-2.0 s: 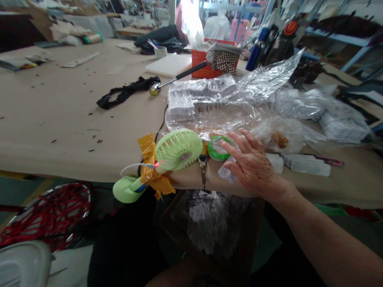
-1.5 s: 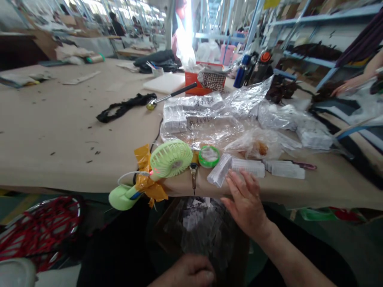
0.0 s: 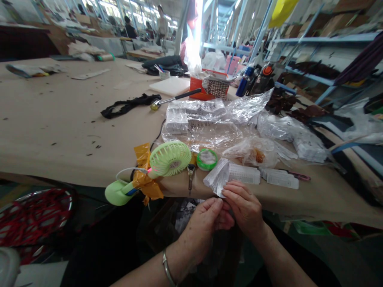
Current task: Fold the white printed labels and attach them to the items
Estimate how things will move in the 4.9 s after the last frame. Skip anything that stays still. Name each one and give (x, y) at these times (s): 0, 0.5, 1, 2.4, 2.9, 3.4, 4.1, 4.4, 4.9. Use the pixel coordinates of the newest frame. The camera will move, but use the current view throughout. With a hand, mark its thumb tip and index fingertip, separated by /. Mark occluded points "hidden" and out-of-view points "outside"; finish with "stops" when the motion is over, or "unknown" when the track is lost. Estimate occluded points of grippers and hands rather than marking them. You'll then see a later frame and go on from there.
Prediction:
white printed label set: (220, 184) (223, 194) (227, 202) (225, 234) (226, 232) (223, 236) (217, 237) (212, 236) (211, 235)
left hand: (224, 201)/(230, 211) (224, 193)/(227, 203) (224, 191)/(231, 198) (232, 218)/(235, 221) (235, 220)/(234, 221) (234, 223)/(230, 227) (233, 232)/(233, 226) (220, 220)/(221, 221) (215, 218)/(215, 219)
right hand: (227, 197)/(221, 195) (230, 199)/(223, 198) (236, 214)/(229, 213) (229, 240)/(223, 244) (228, 244)/(221, 246) (271, 199)/(274, 183) (223, 245)/(216, 249) (221, 244)/(213, 247) (220, 246)/(214, 249)

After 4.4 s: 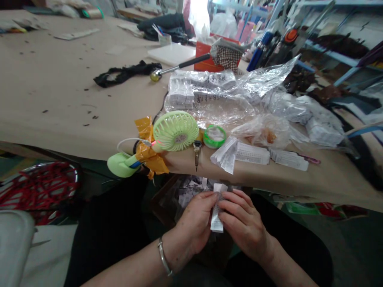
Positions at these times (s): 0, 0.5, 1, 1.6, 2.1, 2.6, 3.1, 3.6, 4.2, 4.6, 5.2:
white printed label set: (217, 209) (217, 208) (215, 215) (215, 230) (208, 220) (207, 219) (204, 217) (198, 193) (195, 179) (196, 175) (196, 172)
left hand: (227, 196)/(228, 196) (221, 193)/(221, 194) (221, 197)/(228, 204) (228, 212)/(229, 227) (221, 207)/(223, 216) (220, 208)/(222, 212) (213, 199)/(217, 209) (203, 194)/(206, 207) (192, 178)/(197, 181) (191, 175)/(196, 179) (190, 172)/(195, 177)
right hand: (226, 216)/(218, 218) (224, 218)/(218, 220) (234, 207)/(233, 196) (227, 220)/(216, 209) (216, 209)/(212, 191) (214, 206)/(208, 193) (215, 201)/(212, 193) (202, 191)/(203, 197) (199, 180)/(198, 182) (200, 176)/(198, 179) (200, 173)/(198, 177)

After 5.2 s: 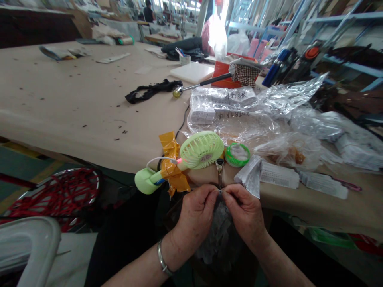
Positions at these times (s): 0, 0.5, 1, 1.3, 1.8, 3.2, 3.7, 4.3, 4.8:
white printed label set: hidden (255, 178) (262, 190) (258, 220) (247, 230) (254, 235) (253, 236) (251, 233) (252, 247)
left hand: (215, 192)/(220, 197) (212, 206)/(216, 207) (248, 214)/(252, 224) (265, 206)/(265, 210) (257, 215)/(257, 218) (260, 219)/(256, 223) (260, 220)/(256, 222) (258, 222)/(252, 224) (264, 226)/(262, 228)
right hand: (225, 193)/(223, 197) (258, 214)/(254, 209) (269, 208)/(262, 205) (269, 240)/(261, 228) (278, 197)/(272, 192) (312, 205)/(315, 188) (331, 205)/(323, 202) (353, 203)/(347, 199) (250, 253)/(245, 258)

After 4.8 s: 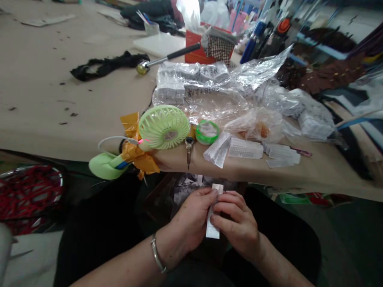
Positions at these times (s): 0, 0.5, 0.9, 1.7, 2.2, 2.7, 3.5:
white printed label set: (214, 212) (213, 216) (214, 222) (198, 243) (192, 229) (188, 224) (185, 185)
left hand: (227, 193)/(226, 196) (225, 195)/(225, 201) (224, 202)/(229, 214) (214, 228)/(218, 240) (205, 216)/(207, 224) (199, 206)/(203, 217) (186, 188)/(192, 193)
right hand: (216, 219)/(210, 223) (218, 222)/(209, 224) (221, 202)/(223, 201) (213, 232)/(200, 221) (204, 214)/(198, 195) (200, 205)/(197, 187) (190, 187)/(191, 191)

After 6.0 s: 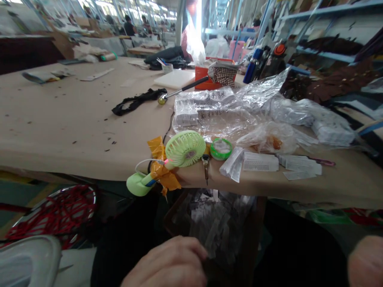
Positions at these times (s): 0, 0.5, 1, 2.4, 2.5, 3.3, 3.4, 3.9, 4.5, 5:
white printed label set: (236, 166) (236, 166) (236, 166) (224, 222) (223, 224) (234, 219) (236, 217) (236, 222) (233, 226) (232, 224)

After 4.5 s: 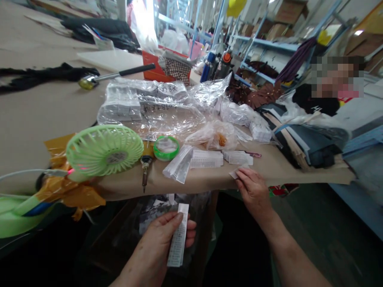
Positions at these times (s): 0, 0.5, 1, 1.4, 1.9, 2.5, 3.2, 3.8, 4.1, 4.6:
white printed label set: (178, 235) (182, 230) (178, 232) (179, 243) (176, 257) (179, 271) (165, 251) (162, 212) (165, 200) (166, 195)
left hand: (185, 217)/(186, 218) (181, 216)/(183, 218) (171, 223)/(173, 228) (171, 229)/(178, 235) (166, 255)/(169, 264) (168, 268)/(175, 276) (150, 245)/(150, 262) (144, 226)/(150, 235) (138, 210)/(145, 215) (137, 206)/(146, 212)
right hand: (236, 181)/(234, 171) (178, 245)/(168, 253) (172, 251)/(159, 257) (174, 227)/(177, 223) (161, 249)/(159, 238) (161, 274)/(155, 260) (150, 237)/(146, 219) (142, 217)/(144, 220) (144, 207)/(145, 210) (148, 200)/(147, 205)

